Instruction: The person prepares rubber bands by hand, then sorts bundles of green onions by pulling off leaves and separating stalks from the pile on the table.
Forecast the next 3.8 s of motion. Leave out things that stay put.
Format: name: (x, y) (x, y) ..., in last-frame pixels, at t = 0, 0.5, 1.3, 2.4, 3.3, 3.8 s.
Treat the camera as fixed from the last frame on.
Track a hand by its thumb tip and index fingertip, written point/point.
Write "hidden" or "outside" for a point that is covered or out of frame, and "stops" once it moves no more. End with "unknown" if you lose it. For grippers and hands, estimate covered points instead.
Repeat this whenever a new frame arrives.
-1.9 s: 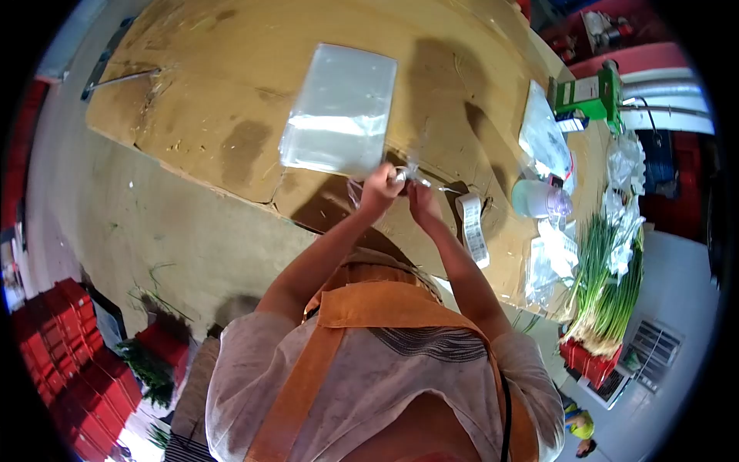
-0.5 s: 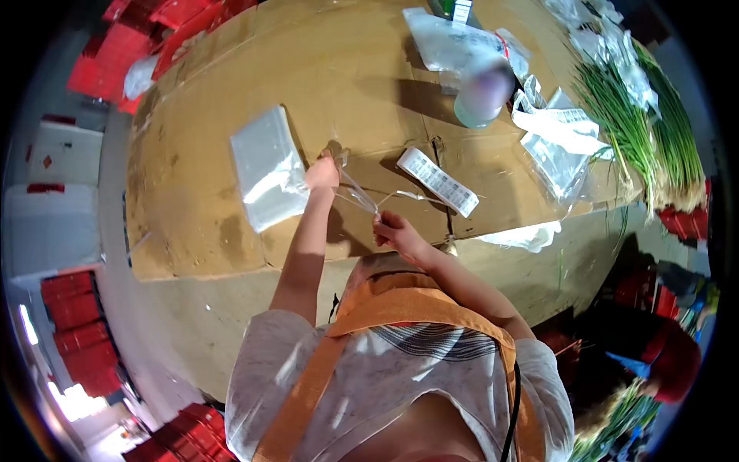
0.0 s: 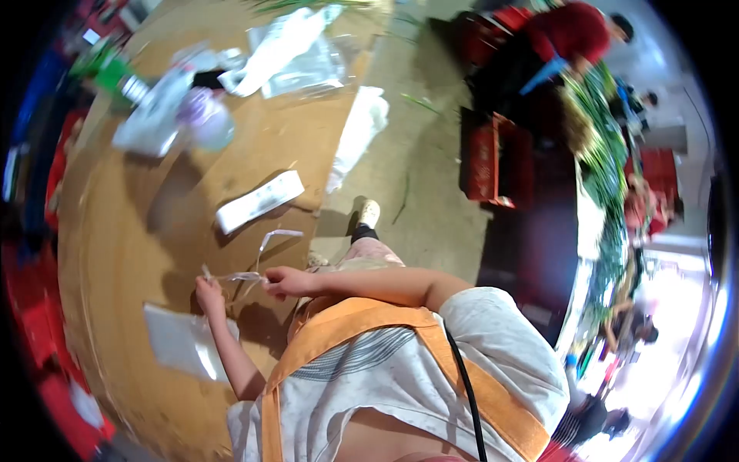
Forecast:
clear plastic strip: (245, 277) (349, 218) (535, 174) hidden hidden hidden
left hand: (212, 276)/(205, 279) (334, 195)/(335, 203) (546, 184)/(548, 176) (573, 144)/(573, 136) (485, 230)/(479, 232) (476, 270)/(474, 273)
right hand: (262, 290)/(268, 291) (342, 231)/(331, 224) (525, 167)/(522, 164) (586, 175)/(580, 174) (553, 172)/(550, 167) (529, 178)/(525, 176)

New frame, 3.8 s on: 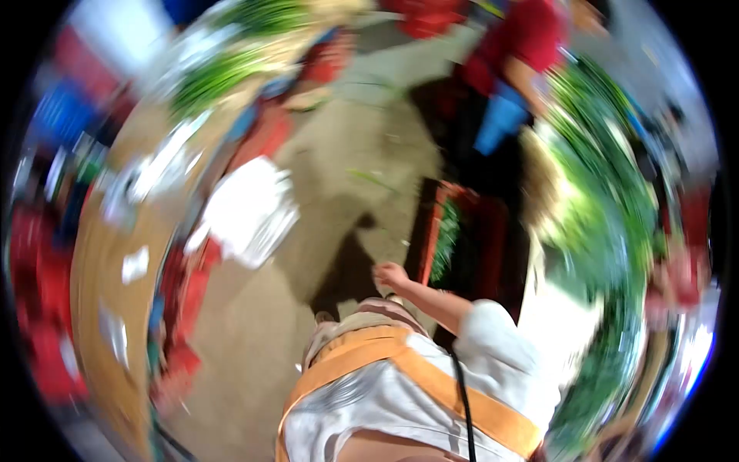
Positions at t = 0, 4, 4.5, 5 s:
right hand: (377, 272)/(375, 267) (567, 257)/(578, 250) (568, 296)/(580, 297) (540, 293)/(553, 280)

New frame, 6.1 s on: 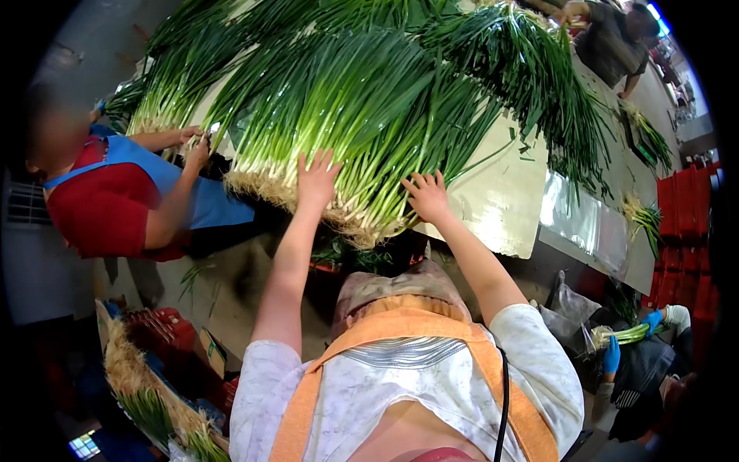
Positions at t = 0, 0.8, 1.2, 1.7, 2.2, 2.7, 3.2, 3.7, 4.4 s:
bunch of green onions: hidden (448, 165) (443, 179) (445, 181) (450, 185) (453, 185) (479, 174) (476, 178) (472, 175)
left hand: (326, 179)/(340, 162) (378, 171)/(375, 169) (411, 205)/(408, 199) (419, 211)/(420, 216) (422, 209)/(426, 214) (425, 214)/(425, 223) (395, 181)/(401, 190) (437, 218)/(432, 215) (397, 204)/(388, 199)
right hand: (412, 199)/(406, 181) (437, 194)/(436, 183) (434, 197)/(431, 191) (434, 205)/(430, 199) (437, 205)/(434, 203) (431, 203)/(435, 210) (453, 210)/(455, 216) (461, 204)/(451, 206) (459, 193)/(448, 194)

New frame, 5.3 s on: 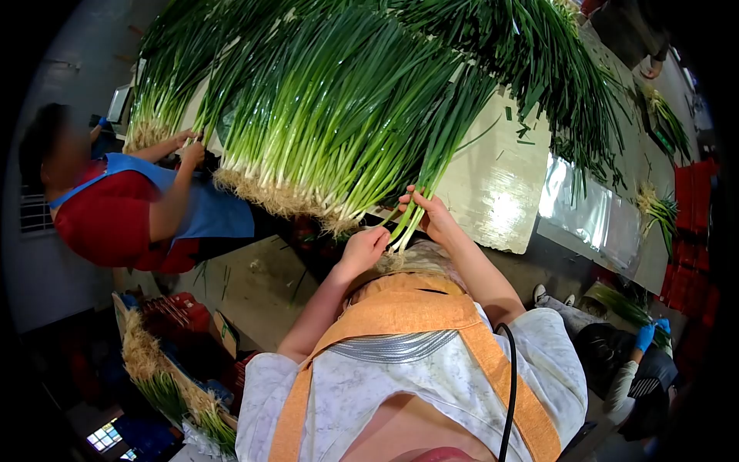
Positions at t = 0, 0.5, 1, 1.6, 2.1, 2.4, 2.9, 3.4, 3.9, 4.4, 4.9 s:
bunch of green onions: (434, 171) (421, 173) (434, 161) (480, 174) (448, 172) (437, 168) (447, 169) (434, 179) stops
left hand: (387, 236)/(385, 234) (404, 196)/(391, 184) (374, 176)/(370, 167) (374, 209)/(376, 201) (381, 206)/(381, 196) (353, 184)/(351, 174) (366, 189)/(375, 194) (390, 214)/(392, 206) (394, 225)/(392, 228) (401, 227)/(388, 226) (410, 201)/(400, 190)
right hand: (416, 190)/(409, 189) (388, 211)/(389, 206) (415, 193)/(413, 188) (457, 196)/(455, 193) (419, 188)/(419, 183) (407, 186)/(406, 185) (415, 193)/(416, 191) (402, 202)/(399, 197) (400, 210)/(406, 211) (404, 211)/(407, 206) (403, 217)/(404, 209)

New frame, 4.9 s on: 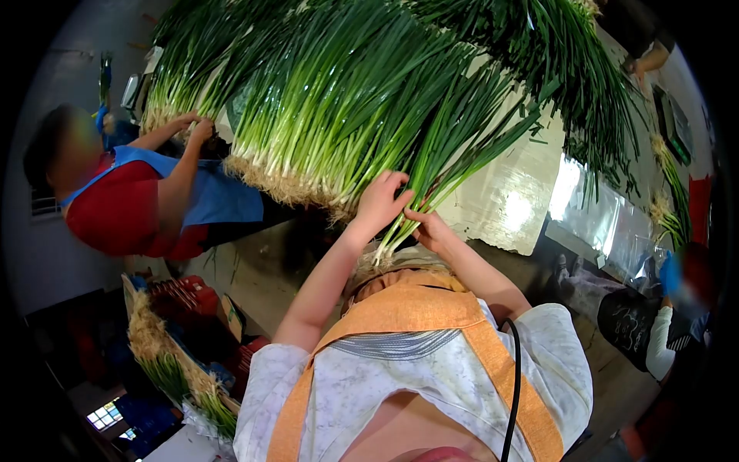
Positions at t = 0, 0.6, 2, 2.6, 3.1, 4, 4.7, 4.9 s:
bunch of green onions: (436, 178) (441, 180) (458, 179) (446, 178) (432, 177) (433, 178) (450, 175) (459, 175)
left hand: (413, 194)/(404, 183) (402, 183)/(397, 183) (372, 189)/(367, 183) (374, 193)/(374, 193) (389, 231)/(388, 213) (394, 243)/(393, 227) (381, 201)/(376, 194) (357, 180)/(350, 168)
right hand: (406, 210)/(408, 203) (408, 223)/(406, 208) (425, 218)/(425, 204) (415, 212)/(414, 201) (411, 203)/(410, 203) (408, 207)/(400, 204) (420, 210)/(419, 199) (432, 197)/(431, 188)

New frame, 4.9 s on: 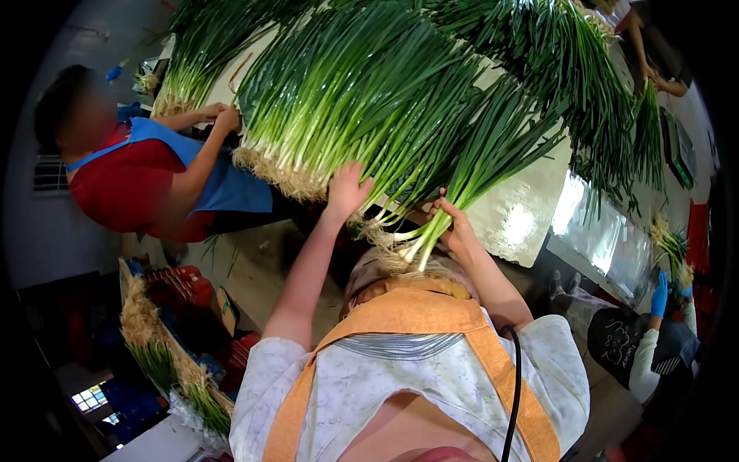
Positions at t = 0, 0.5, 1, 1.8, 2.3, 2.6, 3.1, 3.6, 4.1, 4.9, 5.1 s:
bunch of green onions: (469, 182) (471, 184) (462, 181) (459, 185) (477, 188) (479, 187) (475, 184) (445, 182) (441, 184) (442, 191) (444, 188)
single green onion: hidden hidden hidden hidden hidden (392, 142) (406, 148) (403, 157) hidden hidden hidden
left hand: (368, 181)/(362, 168) (338, 157)/(339, 145) (412, 199)/(404, 194) (424, 229)/(416, 222) (381, 195)/(375, 186) (371, 188)/(369, 181) (378, 184)/(383, 191) (371, 198)/(387, 201) (406, 243)/(397, 236) (415, 206)/(404, 208) (415, 220)/(408, 219)
right hand: (441, 202)/(441, 193) (442, 207)/(442, 199) (432, 202)/(433, 196) (433, 207)/(424, 208) (453, 206)/(448, 206) (453, 209)/(447, 208) (448, 207)/(444, 205) (422, 208)/(417, 207) stops

